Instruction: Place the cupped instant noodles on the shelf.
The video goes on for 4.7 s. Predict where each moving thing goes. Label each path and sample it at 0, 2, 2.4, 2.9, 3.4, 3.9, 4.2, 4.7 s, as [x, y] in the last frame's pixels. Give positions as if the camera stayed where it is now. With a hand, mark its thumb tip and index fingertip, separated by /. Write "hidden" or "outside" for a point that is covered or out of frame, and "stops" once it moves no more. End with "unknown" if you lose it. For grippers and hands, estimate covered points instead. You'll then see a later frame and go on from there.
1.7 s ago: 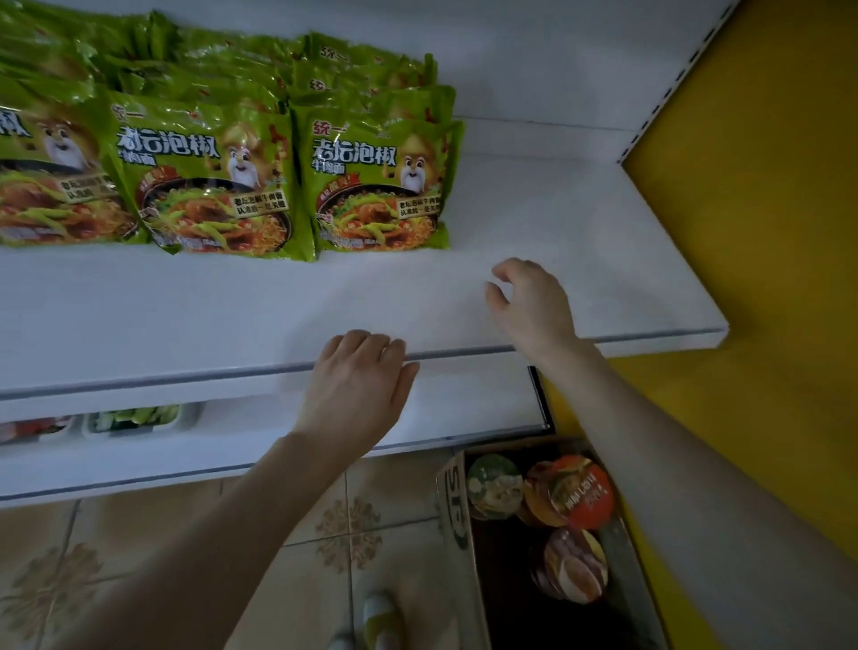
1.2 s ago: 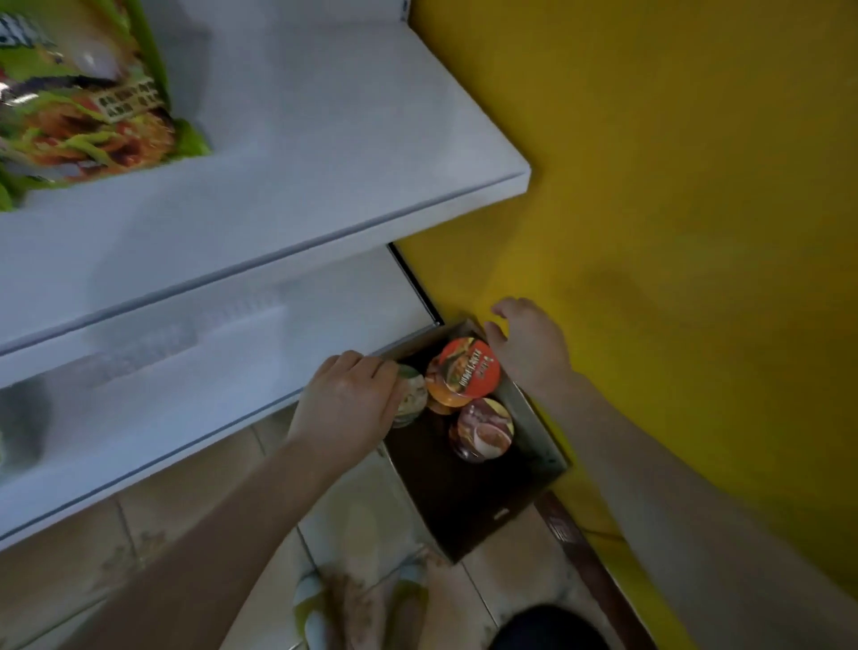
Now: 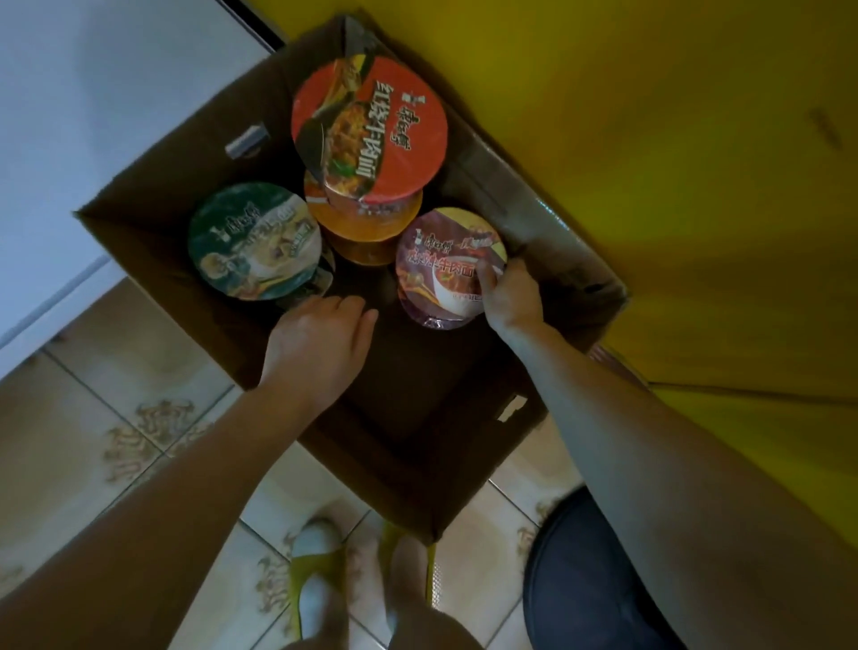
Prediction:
purple noodle cup: [426, 315] [443, 285] [462, 277] [543, 183] hidden hidden hidden hidden
left hand: [370, 310]/[357, 313] [413, 276]/[406, 282] [421, 266]/[423, 277] [423, 81]/[413, 147] unknown

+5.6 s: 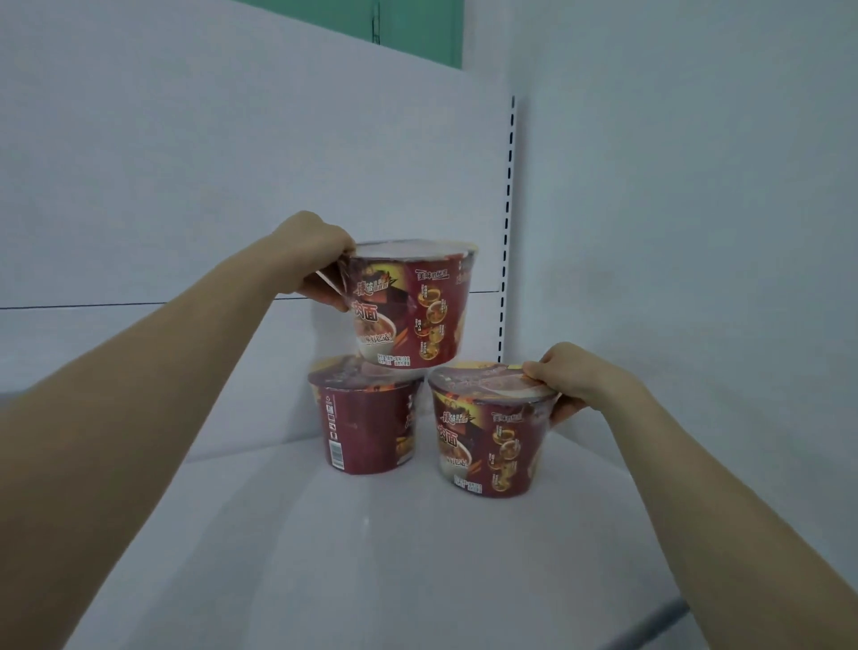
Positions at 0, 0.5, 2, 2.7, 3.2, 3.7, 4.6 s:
purple noodle cup: [492, 429] [476, 401] [467, 401] [467, 401] [467, 401] hidden hidden
purple noodle cup: [409, 303] [416, 313] [418, 323] [418, 323] hidden hidden hidden
left hand: [344, 263]/[351, 278] [359, 273]/[366, 288] [358, 305]/[332, 337] outside unknown
right hand: [527, 370]/[532, 391] [498, 350]/[502, 365] [521, 304]/[519, 317] [709, 579]/[675, 558] outside outside outside

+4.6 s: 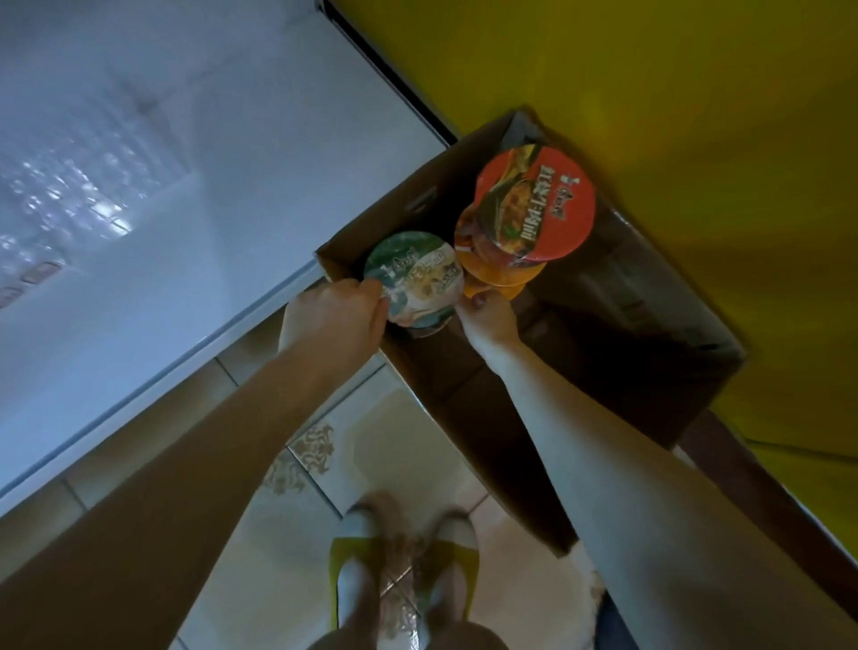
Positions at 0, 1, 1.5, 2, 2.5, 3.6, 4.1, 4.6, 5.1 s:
green noodle cup: [413, 279] [505, 375] [503, 379] [515, 385] [557, 403] hidden hidden hidden hidden
green noodle cup: [429, 326] [434, 299] [421, 302] [431, 335] [469, 346] hidden hidden hidden hidden
left hand: [387, 284]/[372, 287] [420, 292]/[425, 262] [416, 276]/[420, 259] [437, 297]/[433, 292] [458, 301]/[449, 301] unknown
right hand: [456, 294]/[456, 316] [549, 349]/[542, 355] [539, 354]/[534, 364] [549, 354]/[543, 365] [597, 362]/[588, 376] unknown

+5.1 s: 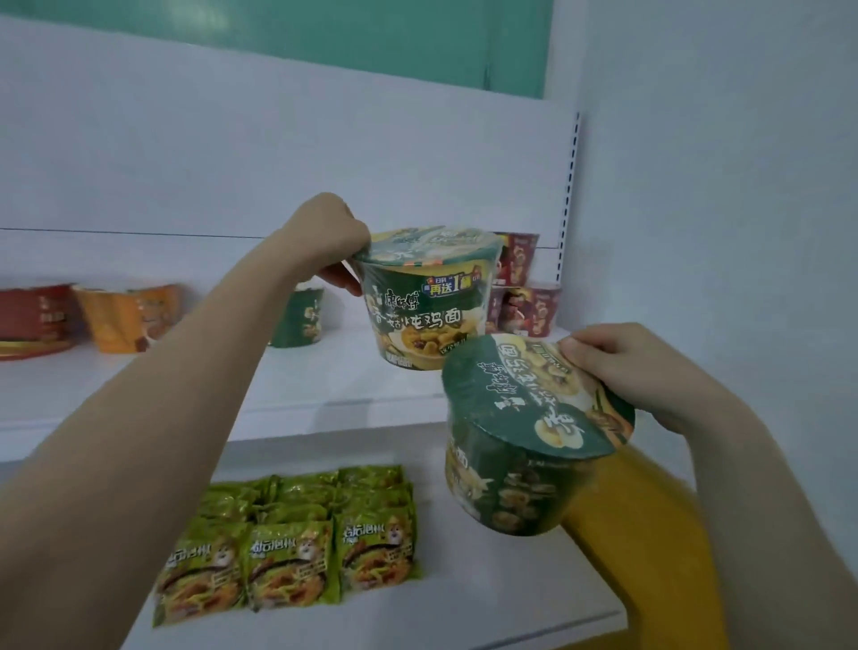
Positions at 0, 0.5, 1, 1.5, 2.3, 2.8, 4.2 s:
green noodle cup: [530, 432] [347, 318] [351, 310] [360, 308] [364, 312] [362, 309] [340, 302]
green noodle cup: [428, 295] [287, 198] [289, 206] [314, 239] [327, 254] [327, 254] [308, 252]
left hand: [351, 245]/[358, 260] [221, 153]/[230, 164] [235, 172]/[243, 180] [270, 208]/[273, 215] [286, 221]/[294, 232] [284, 214]/[291, 228] [457, 380]/[431, 379]
right hand: [556, 337]/[550, 362] [397, 267]/[396, 286] [391, 280]/[391, 294] [393, 284]/[391, 294] [391, 283]/[392, 294] [391, 277]/[393, 289] [494, 286]/[492, 292]

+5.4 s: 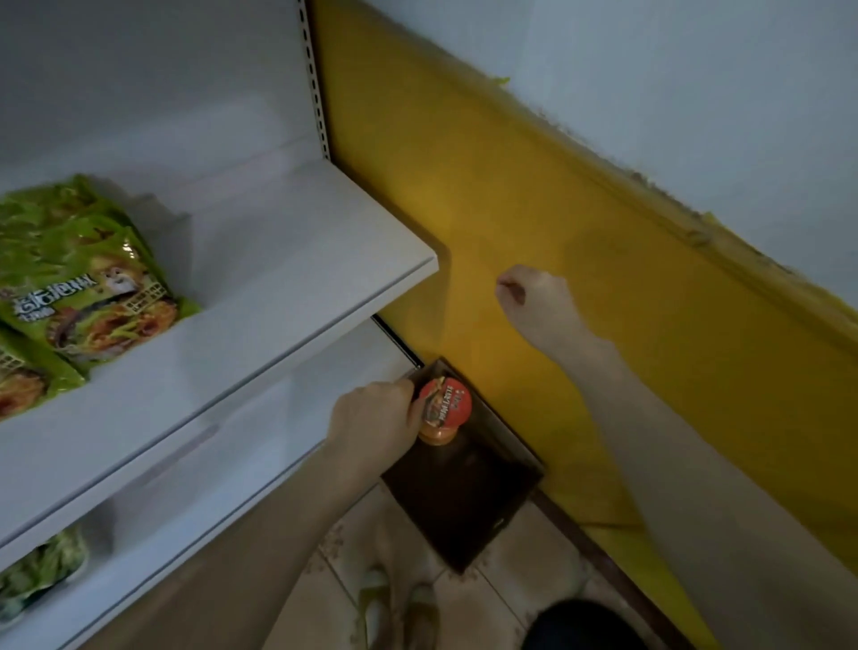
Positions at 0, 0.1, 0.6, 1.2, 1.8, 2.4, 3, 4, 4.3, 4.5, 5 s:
red noodle cup: [444, 403] [444, 403] [444, 403] [441, 408] [450, 428] [457, 476] [450, 480] [511, 544] outside hidden hidden
orange noodle cup: [436, 432] [436, 432] [436, 432] [436, 432] [436, 432] [446, 434] [442, 430] [499, 324] [351, 197] outside hidden
left hand: [428, 381]/[409, 388] [417, 390]/[401, 399] [406, 440]/[397, 451] [416, 442]/[408, 448] [414, 425]/[407, 428] [424, 413]/[411, 414] [407, 407]/[404, 412] [391, 256]/[396, 300] unknown
right hand: [501, 282]/[498, 283] [493, 300]/[492, 300] [479, 390]/[483, 384] [469, 408]/[470, 418] [478, 417]/[478, 419] [477, 461]/[478, 464] [470, 461]/[472, 465] [557, 441]/[556, 466] [554, 458]/[558, 495] [429, 524]/[469, 608] unknown

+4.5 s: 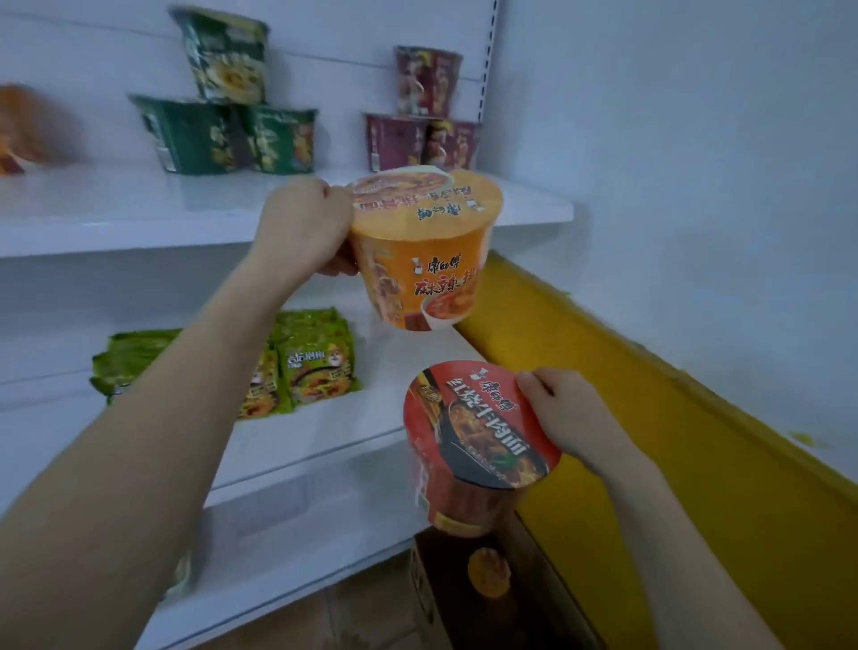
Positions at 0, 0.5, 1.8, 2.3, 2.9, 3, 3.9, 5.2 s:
red noodle cup: [477, 442] [182, 328] outside outside stops
orange noodle cup: [422, 247] outside outside outside outside outside outside outside
left hand: [339, 191]/[351, 227] outside outside outside outside outside outside outside/[4, 194]
right hand: [515, 363]/[521, 401] [238, 217]/[259, 273] outside outside outside outside [26, 54]/[23, 65] [7, 105]/[19, 88]

